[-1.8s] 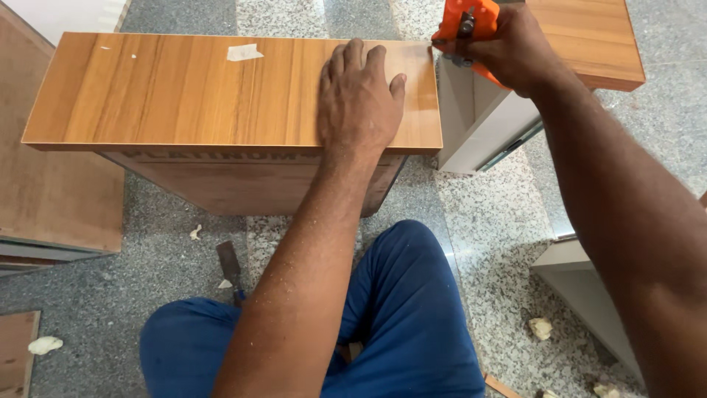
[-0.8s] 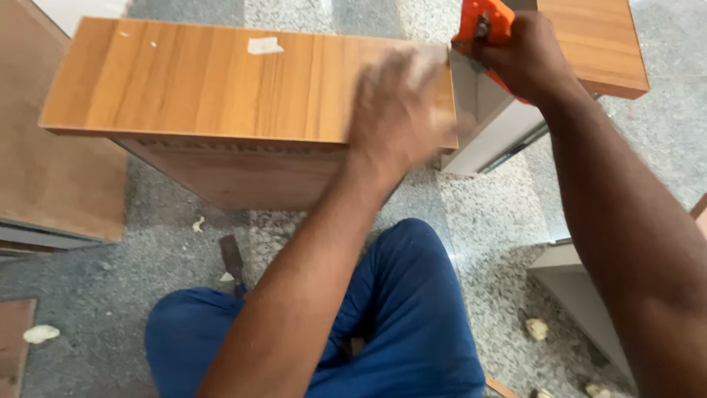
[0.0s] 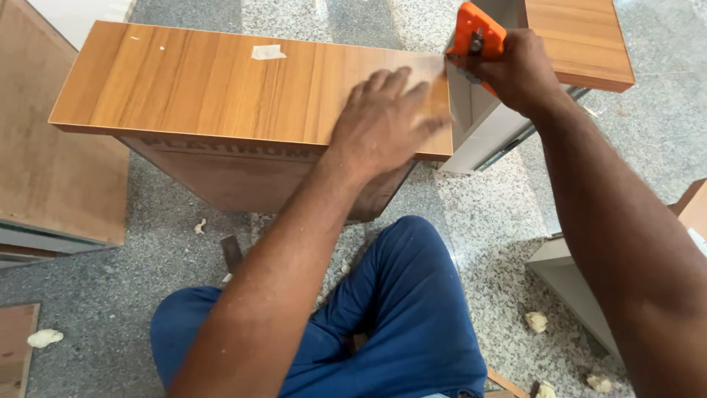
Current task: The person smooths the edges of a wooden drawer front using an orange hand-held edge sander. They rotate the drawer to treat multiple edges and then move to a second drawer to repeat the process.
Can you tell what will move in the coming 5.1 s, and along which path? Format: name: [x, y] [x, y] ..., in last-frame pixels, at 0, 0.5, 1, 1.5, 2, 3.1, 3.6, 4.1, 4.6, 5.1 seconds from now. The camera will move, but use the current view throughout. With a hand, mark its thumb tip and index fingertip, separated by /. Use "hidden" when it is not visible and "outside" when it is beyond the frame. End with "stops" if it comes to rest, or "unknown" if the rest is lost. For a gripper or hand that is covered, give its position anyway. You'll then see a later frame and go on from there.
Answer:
orange hand-held edge sander: [478, 40] [473, 39] [468, 50] [470, 87] [477, 139] [473, 248] [472, 256] [484, 252] [494, 248] [291, 216]
drawer with wood-grain front and torn tape scrap: [260, 90] [260, 90] [260, 90] [260, 90] [260, 90] [260, 90] [259, 93] [276, 94] stops
left hand: [447, 129]/[419, 82] [423, 104]/[399, 65] [421, 103]/[397, 64] [420, 101]/[395, 62] [418, 97]/[392, 58] [458, 176]/[457, 123] [430, 91]/[439, 58] [427, 131]/[445, 93] [453, 255]/[453, 215] [315, 236]/[300, 198]
right hand: [456, 63]/[466, 57] [457, 64]/[471, 60] [454, 68]/[464, 67] [460, 103]/[466, 97] [461, 149]/[462, 126] [457, 258]/[453, 243] [459, 264]/[454, 250] [469, 259]/[464, 245] [485, 244]/[477, 222] [392, 135]/[388, 117]

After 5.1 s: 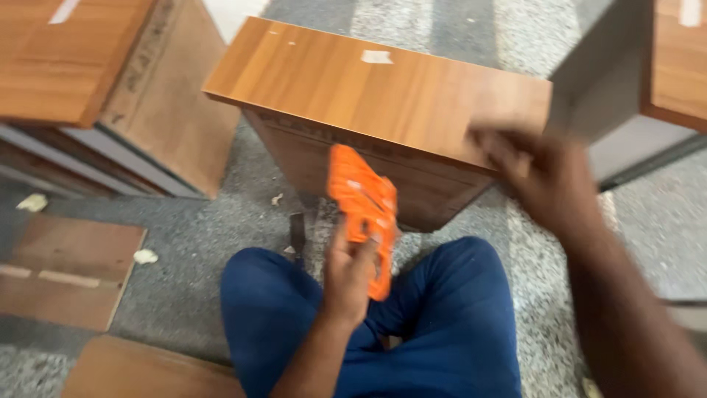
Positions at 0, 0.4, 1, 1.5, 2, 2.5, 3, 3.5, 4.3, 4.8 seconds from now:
orange hand-held edge sander: [365, 212] [235, 146] [267, 105] [292, 117] [257, 101] [261, 44] [255, 6] [252, 5] [265, 6] [272, 23]
drawer with wood-grain front and torn tape scrap: [376, 97] [387, 101] [397, 107] [379, 93] [386, 115] [388, 112] [383, 102] stops
left hand: [383, 234]/[376, 198] [263, 144]/[256, 126] [282, 112]/[287, 101] [282, 149]/[226, 121] [276, 94]/[267, 82] [281, 43]/[273, 30] [273, 21]/[269, 11] [275, 24]/[269, 14] [277, 16]/[269, 9] [281, 33]/[275, 25]
right hand: [476, 158]/[475, 140] [433, 62]/[466, 83] [444, 73]/[469, 73] [340, 118]/[325, 106] [380, 68]/[406, 55] [390, 58]/[409, 55] [355, 59]/[365, 29] [354, 59]/[363, 32] stops

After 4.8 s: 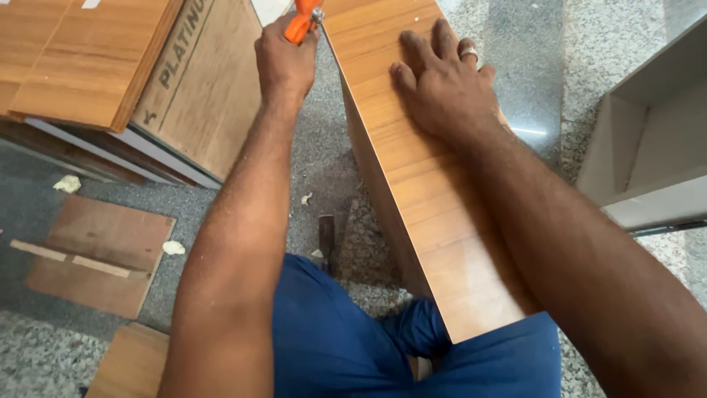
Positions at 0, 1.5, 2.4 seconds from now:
orange hand-held edge sander: [304, 17] [311, 16] [321, 56]
left hand: [314, 29]/[308, 19] [318, 26]/[311, 17] [330, 74]/[323, 61]

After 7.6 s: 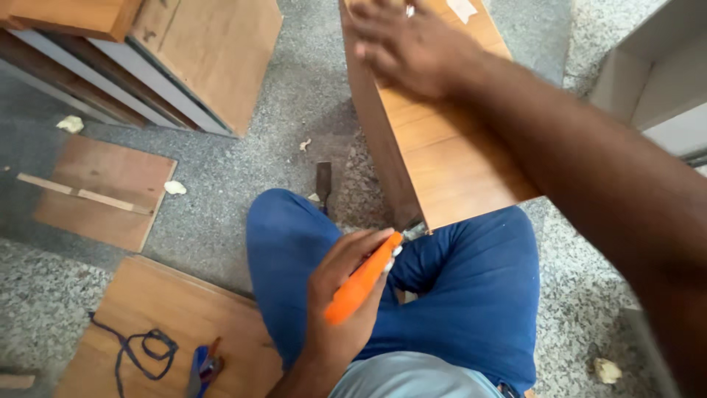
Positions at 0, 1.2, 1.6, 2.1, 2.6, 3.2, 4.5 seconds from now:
orange hand-held edge sander: [365, 276] [331, 253] [333, 237] [379, 83] [344, 40] [528, 31] outside
drawer with wood-grain front and torn tape scrap: [431, 69] [447, 36] [425, 32] [430, 55] [433, 51] [441, 51] [441, 51]
left hand: [386, 263]/[385, 234] [355, 246]/[354, 230] [353, 237]/[355, 219] [404, 71]/[394, 45] [370, 36]/[361, 10] [519, 33]/[534, 11] outside
right hand: [361, 48]/[359, 6] outside [444, 230]/[417, 163] [513, 90]/[490, 108] [491, 118]/[458, 127] [532, 141]/[519, 65] outside

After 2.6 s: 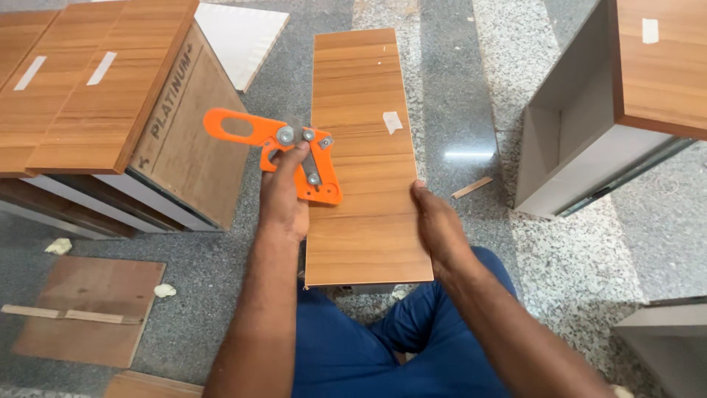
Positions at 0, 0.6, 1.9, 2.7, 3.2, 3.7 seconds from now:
orange hand-held edge sander: [285, 155] [404, 133] [441, 42] [423, 19] [420, 26] [424, 43]
left hand: [304, 148]/[295, 131] [392, 140]/[405, 118] [382, 84]/[362, 65] [382, 81]/[362, 65] [380, 76]/[333, 58] [379, 74]/[332, 55]
right hand: [419, 185]/[400, 194] [429, 208]/[414, 150] [427, 29]/[429, 16] [408, 33]/[416, 24] [408, 40]/[417, 30] [414, 57]/[422, 53]

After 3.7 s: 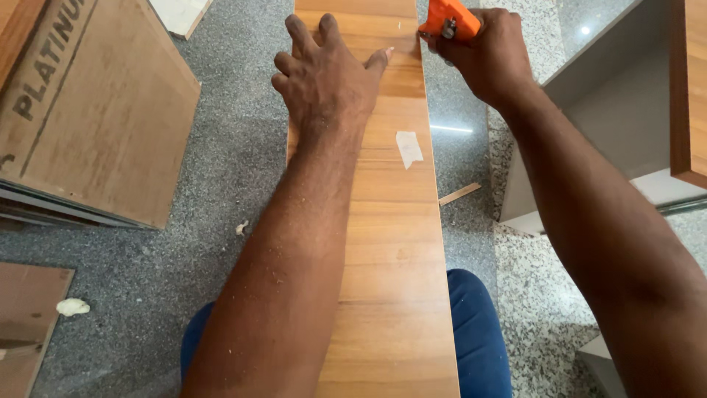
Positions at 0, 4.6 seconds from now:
orange hand-held edge sander: [449, 22] outside
right hand: [433, 40]/[442, 35] outside

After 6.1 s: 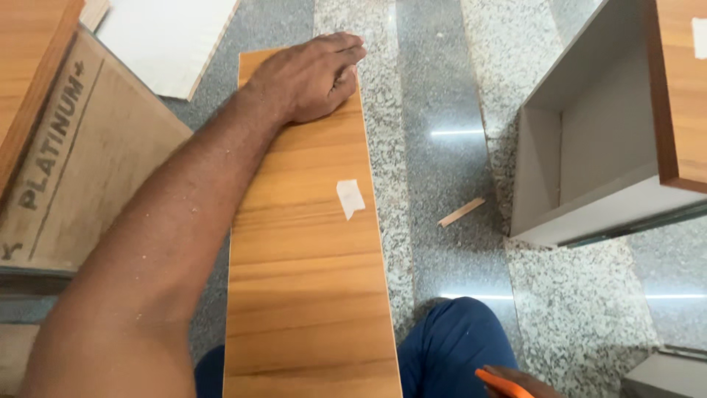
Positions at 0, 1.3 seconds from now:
orange hand-held edge sander: [505, 385] [408, 50]
drawer with wood-grain front and torn tape scrap: [305, 227] [330, 223]
left hand: [352, 72]/[358, 49] outside/[239, 375]
right hand: [498, 393]/[485, 373] [382, 35]/[371, 35]

